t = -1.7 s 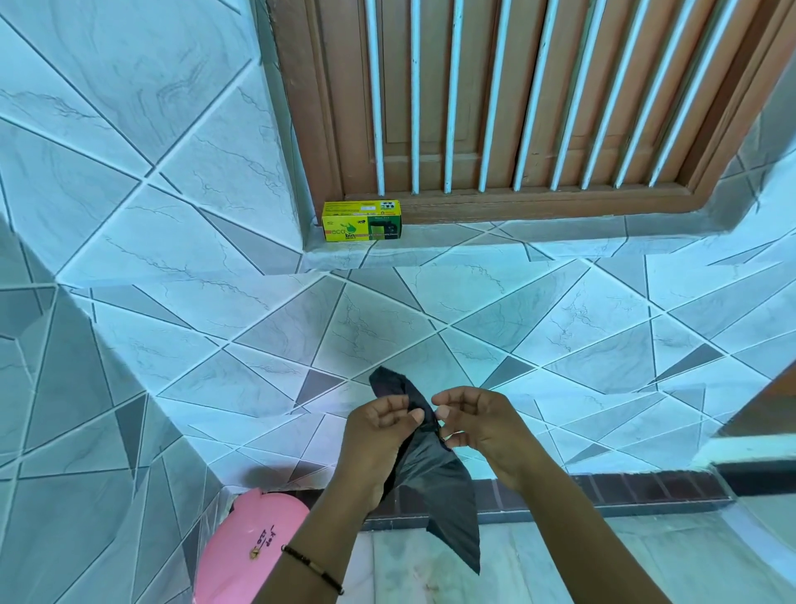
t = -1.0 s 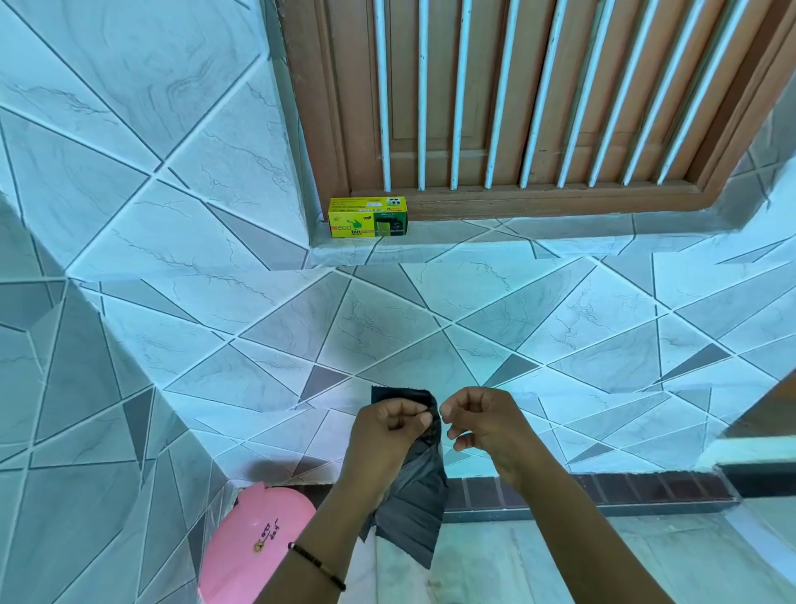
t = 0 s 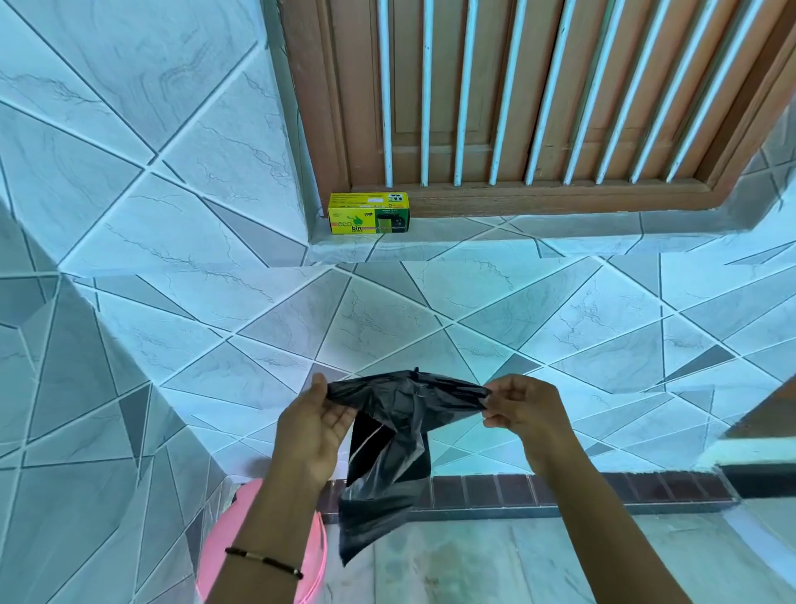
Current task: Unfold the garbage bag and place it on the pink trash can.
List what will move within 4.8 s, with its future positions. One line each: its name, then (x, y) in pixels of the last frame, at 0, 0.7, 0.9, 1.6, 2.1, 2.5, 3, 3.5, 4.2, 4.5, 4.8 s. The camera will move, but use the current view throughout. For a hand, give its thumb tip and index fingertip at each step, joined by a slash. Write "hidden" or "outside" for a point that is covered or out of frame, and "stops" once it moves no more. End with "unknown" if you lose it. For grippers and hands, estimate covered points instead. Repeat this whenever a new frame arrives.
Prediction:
black garbage bag: (392, 442) (436, 466) (450, 457) (425, 455) (441, 433) (442, 444) (420, 426) (426, 409) (439, 412) (399, 412) (384, 459)
left hand: (325, 373)/(339, 379) (455, 429)/(422, 399) (421, 424)/(426, 428) (384, 369)/(384, 375) (314, 405)/(312, 387) (405, 401)/(404, 380) (306, 420)/(328, 405) (283, 453)/(327, 416) (279, 466)/(332, 427) (279, 426)/(278, 426) (279, 445)/(240, 442)
right hand: (482, 400)/(484, 396) (473, 395)/(473, 387) (468, 396)/(470, 388) (458, 398)/(461, 392) (534, 375)/(531, 356) (464, 371)/(448, 382) (527, 397)/(494, 400) (551, 379)/(517, 364) (564, 394)/(559, 379) (532, 409)/(518, 392) (517, 442)/(498, 439)

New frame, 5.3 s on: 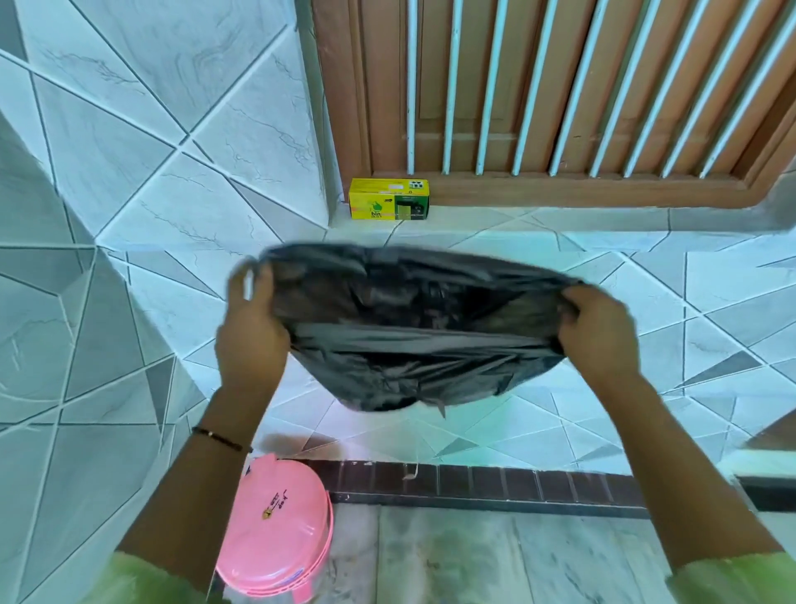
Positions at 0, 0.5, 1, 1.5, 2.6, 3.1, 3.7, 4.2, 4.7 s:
black garbage bag: (417, 326) (421, 462) (428, 495) (390, 519) (236, 514) (248, 501) (226, 532) (264, 536) (260, 527)
left hand: (262, 323)/(272, 270) (295, 407)/(293, 404) (295, 489)/(296, 483) (259, 551)/(257, 536) outside/(65, 558) outside/(85, 552) outside/(81, 576) outside (207, 557)/(199, 521)
right hand: (575, 308)/(562, 293) (540, 404)/(533, 399) (551, 484)/(549, 471) (507, 477)/(503, 466) (349, 467)/(312, 406) (355, 453)/(331, 407) (336, 471)/(301, 485) (350, 491)/(329, 486) (315, 491)/(286, 461)

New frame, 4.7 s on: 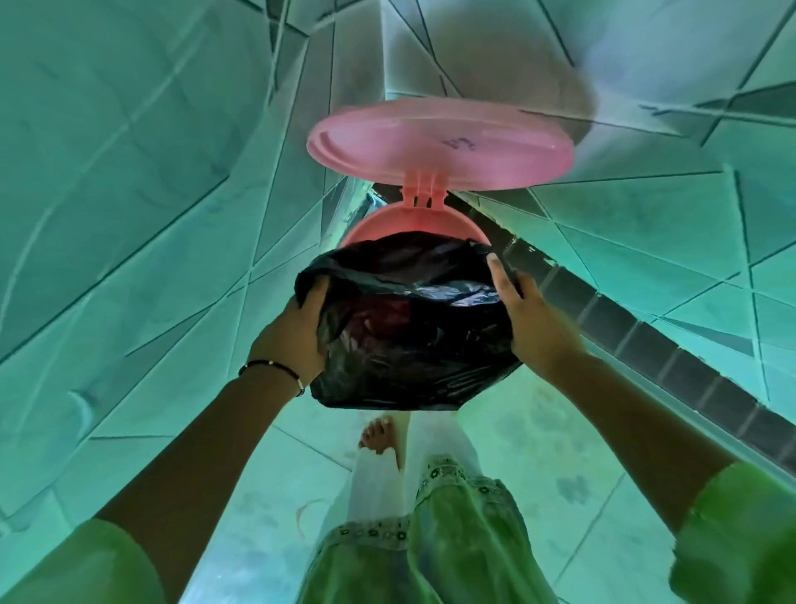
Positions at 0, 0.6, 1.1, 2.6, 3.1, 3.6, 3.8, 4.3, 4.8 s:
black garbage bag: (410, 321) (403, 303) (406, 309) (418, 284) stops
left hand: (330, 338)/(325, 270) (323, 328)/(321, 282) (323, 330)/(335, 302) (351, 217)/(351, 238) (326, 220)/(332, 244) (303, 277)/(318, 285) (350, 348)/(363, 350) (376, 374)/(382, 369) (365, 339)/(388, 340)
right hand: (517, 326)/(495, 252) (495, 308)/(464, 268) (502, 320)/(487, 304) (475, 219)/(474, 231) (526, 306)/(519, 290) (507, 371)/(503, 327) (458, 376)/(474, 355) (448, 372)/(448, 372) (454, 362)/(451, 353)

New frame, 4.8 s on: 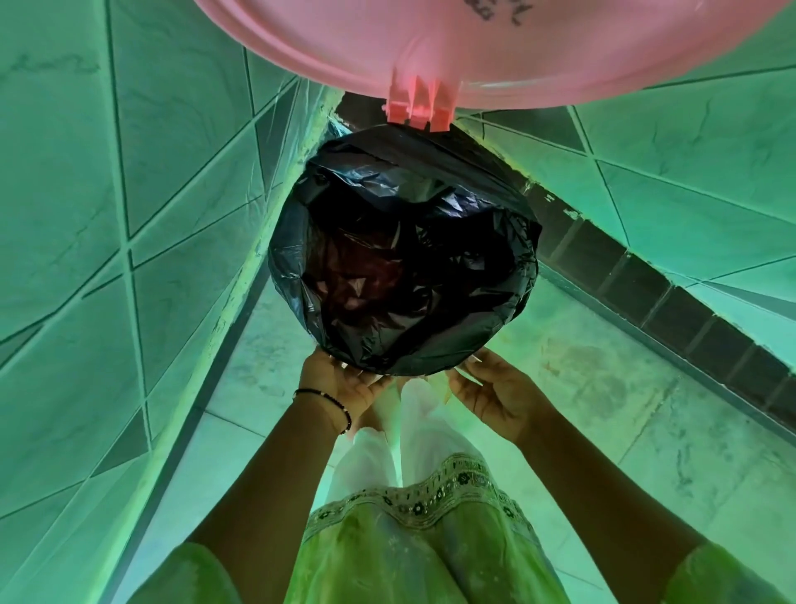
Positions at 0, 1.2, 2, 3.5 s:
pink trash can lid: (473, 34) (473, 34) (473, 34) (408, 255)
left hand: (337, 333)/(369, 330) (341, 169)/(313, 148) (239, 226)/(256, 239) (367, 390)/(359, 308)
right hand: (460, 359)/(456, 348) (521, 158)/(515, 167) (568, 296)/(563, 290) (470, 369)/(442, 312)

